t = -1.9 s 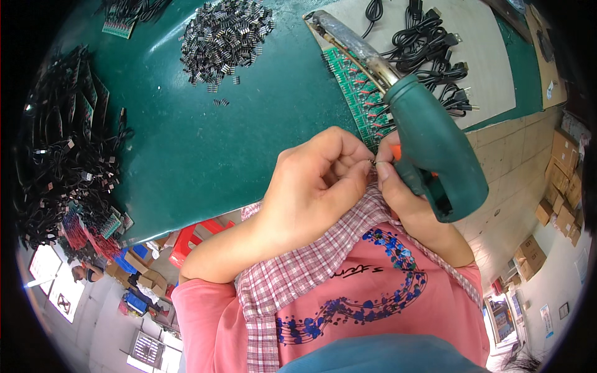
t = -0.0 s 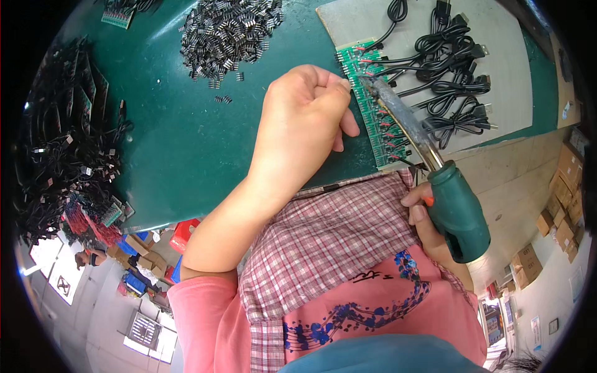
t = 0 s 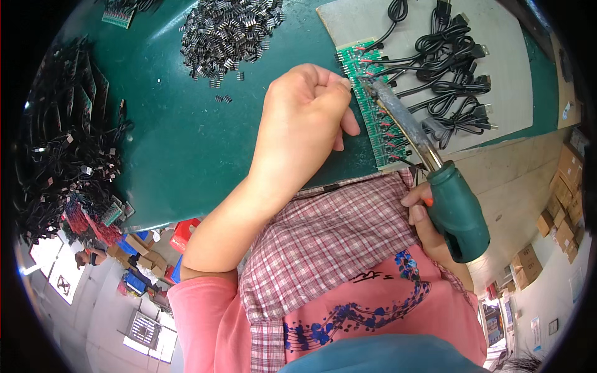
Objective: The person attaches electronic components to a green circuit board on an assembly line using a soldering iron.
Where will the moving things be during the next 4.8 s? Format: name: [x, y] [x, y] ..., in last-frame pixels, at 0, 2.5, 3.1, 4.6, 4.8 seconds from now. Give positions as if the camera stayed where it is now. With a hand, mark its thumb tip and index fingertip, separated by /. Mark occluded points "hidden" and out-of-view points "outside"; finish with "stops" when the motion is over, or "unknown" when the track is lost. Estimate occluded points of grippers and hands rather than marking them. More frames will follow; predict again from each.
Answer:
green soldering gun: [445, 179] [434, 175] [434, 175] [389, 112] [434, 143]
small black pin connector: [219, 98] [219, 98] [219, 98] [361, 181] [335, 98]
left hand: [345, 80]/[349, 93] [349, 73]/[346, 89] [202, 92]/[203, 85] [351, 176]/[352, 173] [332, 97]/[334, 106]
right hand: [411, 209]/[409, 198] [408, 204]/[409, 196] [409, 201]/[410, 197] [371, 179]/[371, 154] [395, 192]/[395, 162]

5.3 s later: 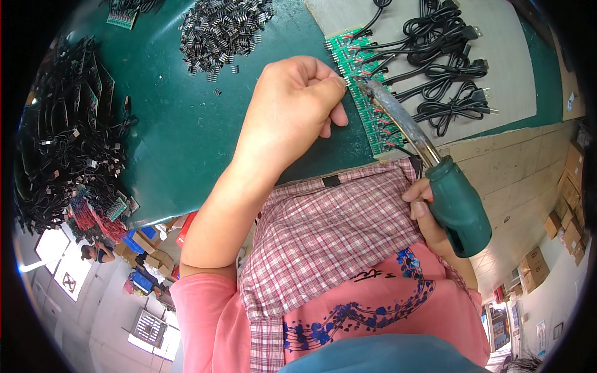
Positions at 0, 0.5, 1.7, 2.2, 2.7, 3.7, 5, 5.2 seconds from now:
green soldering gun: [443, 173] [441, 174] [451, 177] [459, 171] [427, 105] [440, 178] [442, 186] [438, 181]
small black pin connector: [216, 92] [216, 92] [216, 92] [222, 90] [393, 167] [356, 90] stops
left hand: [343, 80]/[342, 92] [343, 80]/[343, 92] [302, 79]/[308, 84] [220, 94]/[221, 88] [382, 168]/[383, 166] [351, 87]/[350, 99] stops
right hand: [411, 207]/[409, 191] [408, 206]/[407, 193] [415, 207]/[415, 197] [421, 199]/[420, 192] [395, 171]/[395, 150] [414, 203]/[418, 199] [416, 206]/[419, 196] [413, 205]/[416, 194]

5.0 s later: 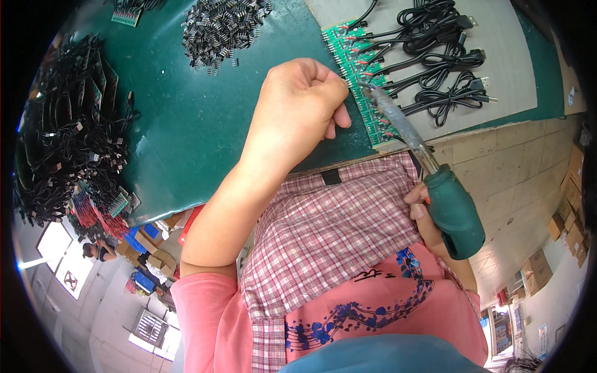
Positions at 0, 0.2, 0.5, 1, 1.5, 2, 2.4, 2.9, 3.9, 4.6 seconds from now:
green soldering gun: [440, 181] [435, 176] [450, 174] [447, 168] [429, 86] [393, 102] [446, 175] [438, 180] [440, 190] [439, 186]
small black pin connector: hidden hidden hidden [238, 63] [375, 141] [374, 161] [354, 97] stops
left hand: [345, 81]/[344, 93] [344, 81]/[344, 92] [311, 77]/[314, 81] [237, 72]/[235, 64] [372, 137]/[366, 112] [360, 154]/[359, 151] [348, 98]/[351, 108] [344, 99]/[348, 108] [352, 93]/[351, 106] [210, 79]/[204, 71]
right hand: [414, 202]/[417, 191] [410, 201]/[413, 190] [417, 203]/[415, 193] [415, 200]/[415, 188] [382, 165]/[389, 149] [383, 182]/[388, 144] [416, 201]/[418, 188] [417, 201]/[419, 194] [413, 211]/[420, 201] [414, 214]/[418, 194]

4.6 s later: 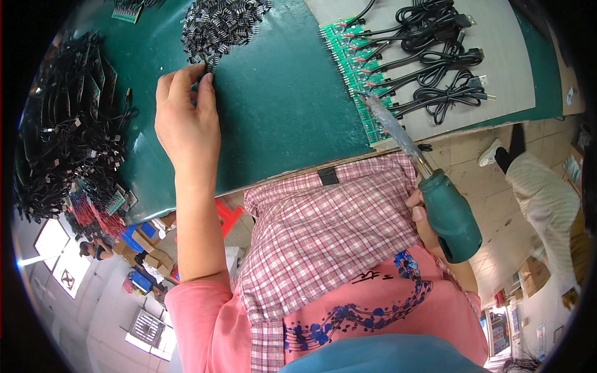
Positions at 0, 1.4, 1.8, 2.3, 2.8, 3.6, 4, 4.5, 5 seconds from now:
green soldering gun: [436, 185] [402, 110] [405, 95] [446, 170] [442, 184] [436, 191] [436, 193] [453, 193] [408, 172]
small black pin connector: [209, 68] [372, 172] [377, 162] [356, 108] [357, 104] [357, 104] [357, 105] hidden hidden
left hand: [207, 76]/[202, 67] [362, 174]/[361, 160] [365, 161]/[364, 161] [347, 103]/[344, 113] [351, 102]/[345, 114] unknown
right hand: [410, 213]/[414, 193] [379, 172]/[377, 151] [379, 175]/[381, 150] [412, 199]/[413, 179] [412, 210]/[412, 201] [407, 214]/[408, 205] [419, 209]/[420, 203] [420, 213]/[422, 199] [401, 196]/[403, 180]

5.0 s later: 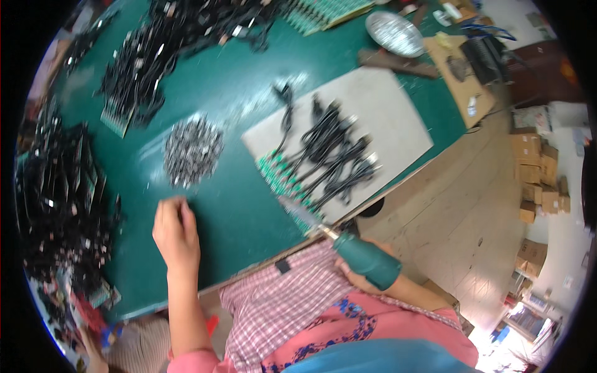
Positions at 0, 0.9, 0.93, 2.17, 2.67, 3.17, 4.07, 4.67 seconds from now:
green soldering gun: [345, 243] [336, 206] [343, 208] [380, 254] [385, 253] [381, 260] [475, 115] [395, 252]
small black pin connector: hidden [314, 246] [306, 240] hidden [295, 216] [296, 218] [303, 220] hidden
left hand: [191, 203]/[192, 201] [308, 246]/[308, 245] [301, 239]/[302, 239] unknown
right hand: [345, 262]/[343, 250] [331, 250]/[329, 239] [333, 251]/[330, 240] [363, 280]/[361, 269] [367, 277]/[367, 268] [367, 284]/[365, 271] [453, 113]/[453, 110] [380, 283]/[374, 273]

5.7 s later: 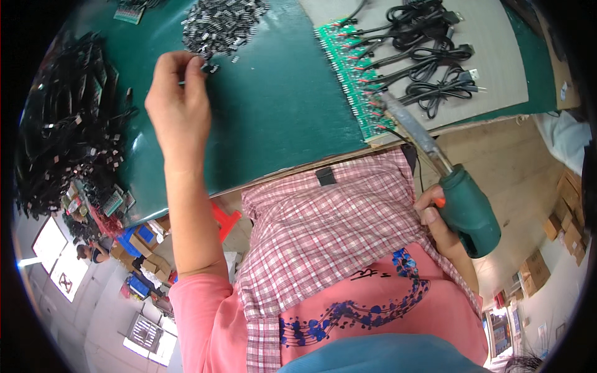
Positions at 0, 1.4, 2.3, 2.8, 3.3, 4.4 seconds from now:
green soldering gun: [455, 181] [400, 99] [442, 192] [439, 198] [437, 205] [458, 204]
small black pin connector: [199, 59] [379, 164] [365, 122] [365, 121] hidden hidden
left hand: [197, 59]/[198, 58] [372, 168]/[373, 167] [364, 119]/[360, 130] [363, 118]/[358, 130] unknown
right hand: [424, 209]/[419, 203] [387, 170]/[387, 144] [416, 216]/[419, 206] [420, 218]/[420, 213] [419, 219]/[420, 216] [427, 222]/[427, 216]

